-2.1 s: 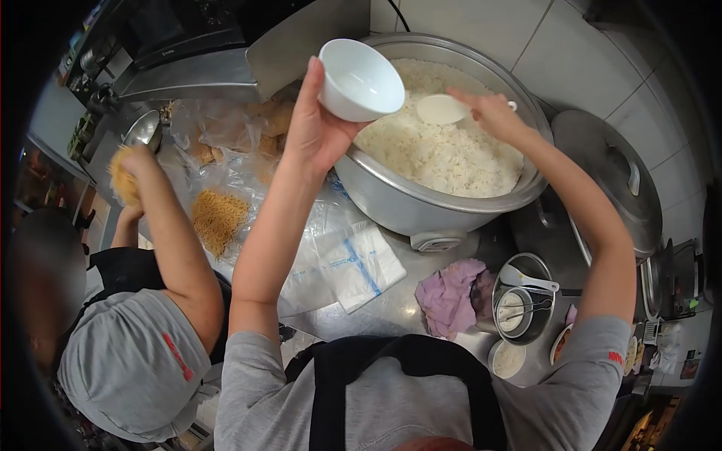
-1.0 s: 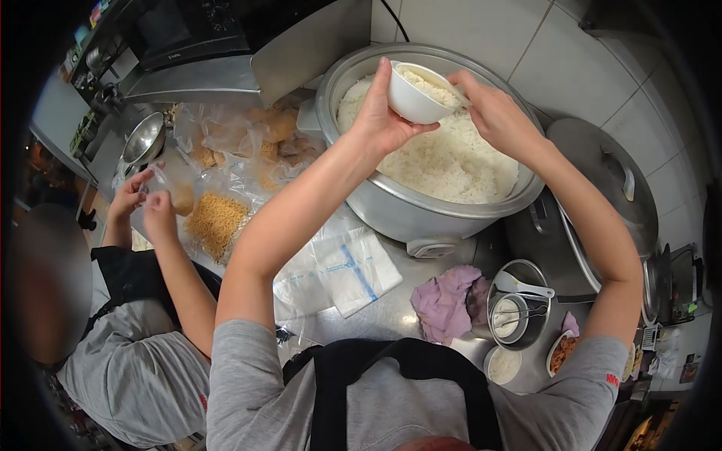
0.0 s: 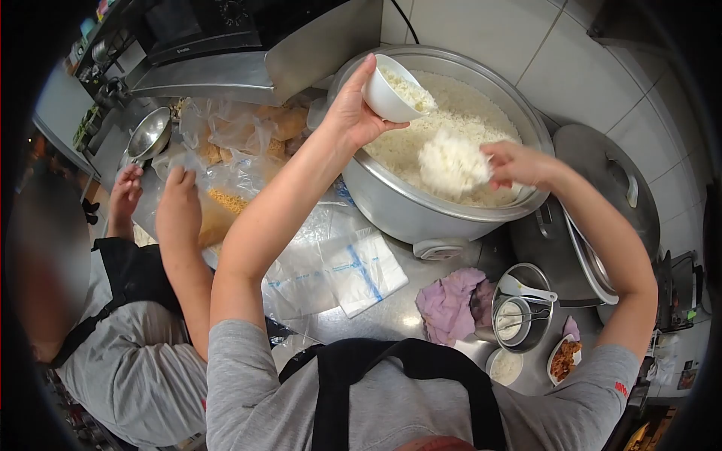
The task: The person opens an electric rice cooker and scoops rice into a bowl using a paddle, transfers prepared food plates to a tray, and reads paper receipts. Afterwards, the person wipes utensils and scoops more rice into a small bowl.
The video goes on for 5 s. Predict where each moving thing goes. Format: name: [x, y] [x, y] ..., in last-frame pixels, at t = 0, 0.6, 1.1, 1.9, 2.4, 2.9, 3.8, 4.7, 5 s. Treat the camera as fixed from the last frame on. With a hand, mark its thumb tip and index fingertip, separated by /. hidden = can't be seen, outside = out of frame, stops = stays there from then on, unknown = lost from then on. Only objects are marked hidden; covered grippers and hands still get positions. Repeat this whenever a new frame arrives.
small white rice bowl: [396, 90] [428, 87] [413, 83] [419, 94] [413, 89] [414, 75] [386, 88] [410, 103] [416, 110]
white rice paddle: [460, 165] [453, 95] [454, 74] [442, 87] [427, 103] [437, 80] [471, 180] [430, 93] [470, 80]
left hand: [369, 54]/[390, 72] [391, 57]/[425, 69] [375, 56]/[415, 65] [393, 56]/[431, 73] [378, 54]/[421, 69] [373, 48]/[407, 49] [345, 59]/[385, 64] [376, 65]/[417, 75] [378, 70]/[426, 82]
right hand: [495, 173]/[474, 153] [487, 119]/[462, 77] [510, 127]/[470, 90] [494, 126]/[487, 76] [494, 140]/[472, 94] [482, 129]/[479, 83] [504, 182]/[482, 168] [501, 140]/[467, 101] [516, 138]/[502, 92]

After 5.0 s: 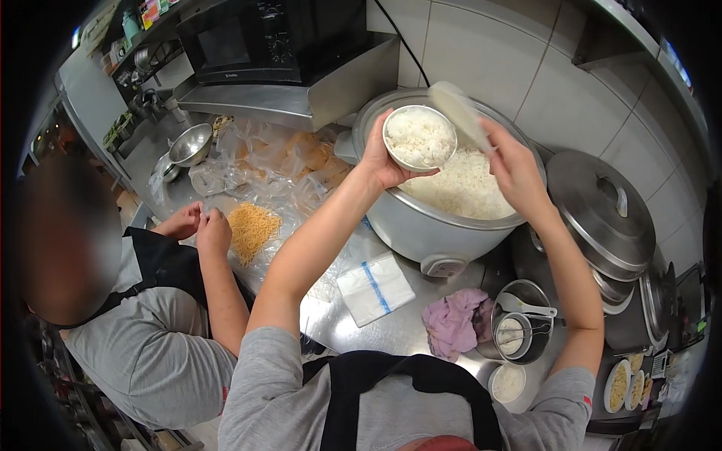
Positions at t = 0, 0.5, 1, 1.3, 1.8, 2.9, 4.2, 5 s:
small white rice bowl: [420, 139] [418, 130] [418, 136] [418, 124] [414, 157] [353, 284] [355, 322] [479, 429]
white rice paddle: [458, 113] [462, 115] [448, 108] [464, 144] [458, 117] [517, 309] stops
steel rice cooker lid: [601, 211] [601, 211] [601, 211] [601, 211] [601, 211] [596, 212] [479, 152] [479, 152]
left hand: [391, 107]/[428, 117] [377, 99]/[424, 110] [383, 97]/[427, 114] [375, 108]/[412, 103] [373, 132]/[413, 129] [307, 272]/[345, 266] [329, 307]/[360, 302] [477, 422]/[492, 417]
right hand: [494, 153]/[479, 119] [479, 159]/[475, 132] [488, 150]/[471, 121] [456, 188]/[467, 153] [485, 178]/[478, 135] [611, 177]/[618, 171] [481, 112]/[492, 67] outside/[551, 426]

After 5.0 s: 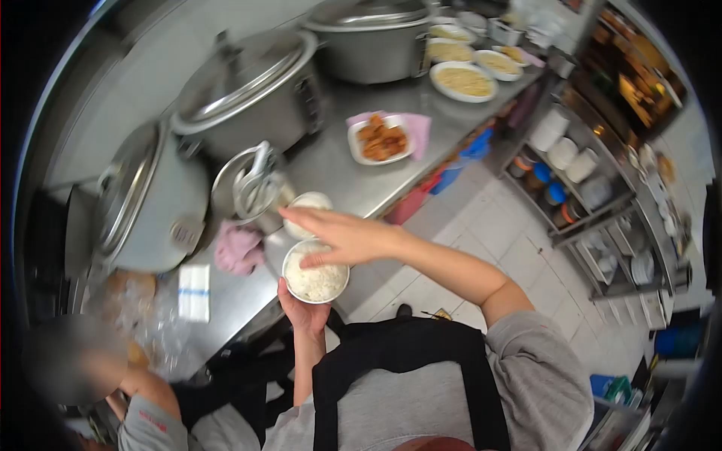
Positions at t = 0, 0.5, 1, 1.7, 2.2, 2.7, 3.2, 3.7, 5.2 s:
small white rice bowl: [316, 273] [470, 182] [526, 93] [518, 65] [510, 52] stops
second small white rice bowl: [307, 210] [307, 210] [307, 210] [307, 210] [307, 210] [290, 232] [353, 162] [433, 87] [516, 63]
left hand: [278, 278]/[302, 255] [459, 166]/[473, 168] [511, 87]/[521, 95] [481, 113]/[484, 115] [391, 158]/[390, 164] [306, 220]/[272, 242] unknown
right hand: [302, 265]/[284, 204] [478, 203]/[478, 140] [529, 104]/[530, 69] [519, 70]/[516, 50] [506, 48]/[509, 35] [543, 58]/[547, 44] unknown

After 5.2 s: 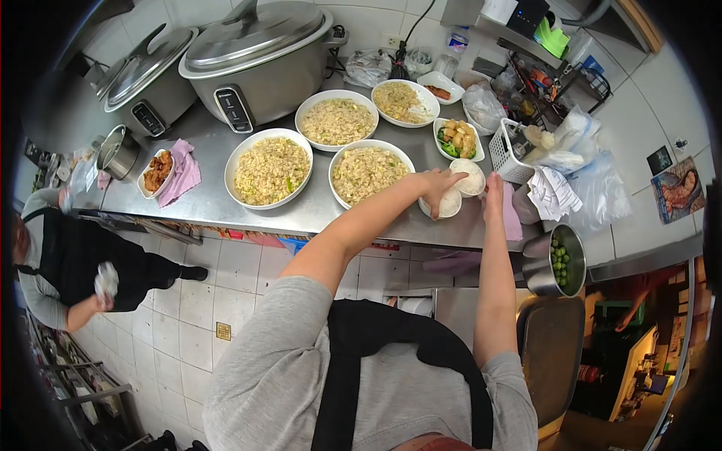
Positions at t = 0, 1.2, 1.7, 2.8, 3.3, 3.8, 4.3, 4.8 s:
square plate of fried chicken: [157, 173] [157, 173] [156, 174] [327, 225] [354, 196] [351, 187] stops
white bowl of fried rice: [370, 174] [370, 174] [370, 174] [395, 167] [406, 152] [411, 157] stops
left hand: [432, 217]/[465, 173] [164, 270]/[154, 252] [148, 195]/[151, 192] [287, 235]/[296, 219] [329, 216]/[330, 206] [386, 233]/[403, 240] [465, 371]/[496, 358] [435, 389]/[431, 402]
right hand: [491, 172]/[494, 172] [224, 149]/[223, 131] [181, 189]/[182, 187] [413, 194]/[414, 195] [426, 183]/[417, 179] [377, 253]/[395, 227] [503, 345]/[510, 321] [390, 389]/[431, 390]

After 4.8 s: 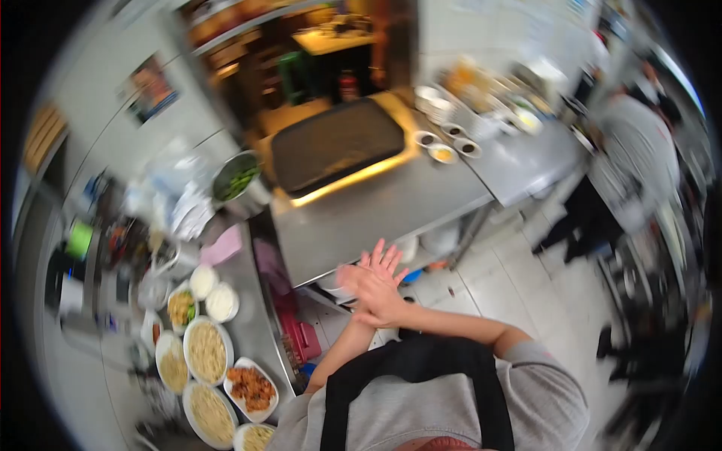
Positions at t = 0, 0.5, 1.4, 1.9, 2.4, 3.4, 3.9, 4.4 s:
left hand: [361, 254]/[383, 244] [534, 325]/[546, 296] [434, 338]/[428, 333] [417, 354]/[410, 350] [445, 417]/[444, 420] [373, 296]/[370, 293] [392, 324]/[388, 318] [357, 346]/[357, 352]
right hand: [367, 300]/[355, 263] [490, 284]/[477, 283] [540, 422]/[541, 422] [542, 315]/[543, 312] [498, 311]/[492, 305] [516, 342]/[520, 341] [492, 325]/[496, 324] [474, 283]/[476, 277]

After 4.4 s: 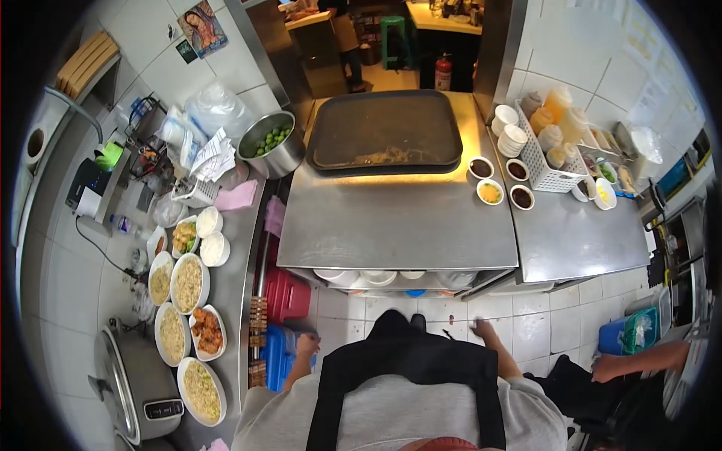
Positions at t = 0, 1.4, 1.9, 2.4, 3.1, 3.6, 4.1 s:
left hand: [321, 336]/[319, 341] [309, 372]/[313, 377] [368, 404]/[379, 407] [413, 423]/[416, 426] [373, 417]/[373, 419] [371, 407]/[369, 408] [358, 336]/[361, 338]
right hand: [467, 331]/[472, 326] [391, 290]/[392, 288] [383, 314]/[382, 310] [431, 306]/[426, 304] [474, 335]/[471, 332] [477, 339]/[474, 335] [492, 287]/[491, 287]

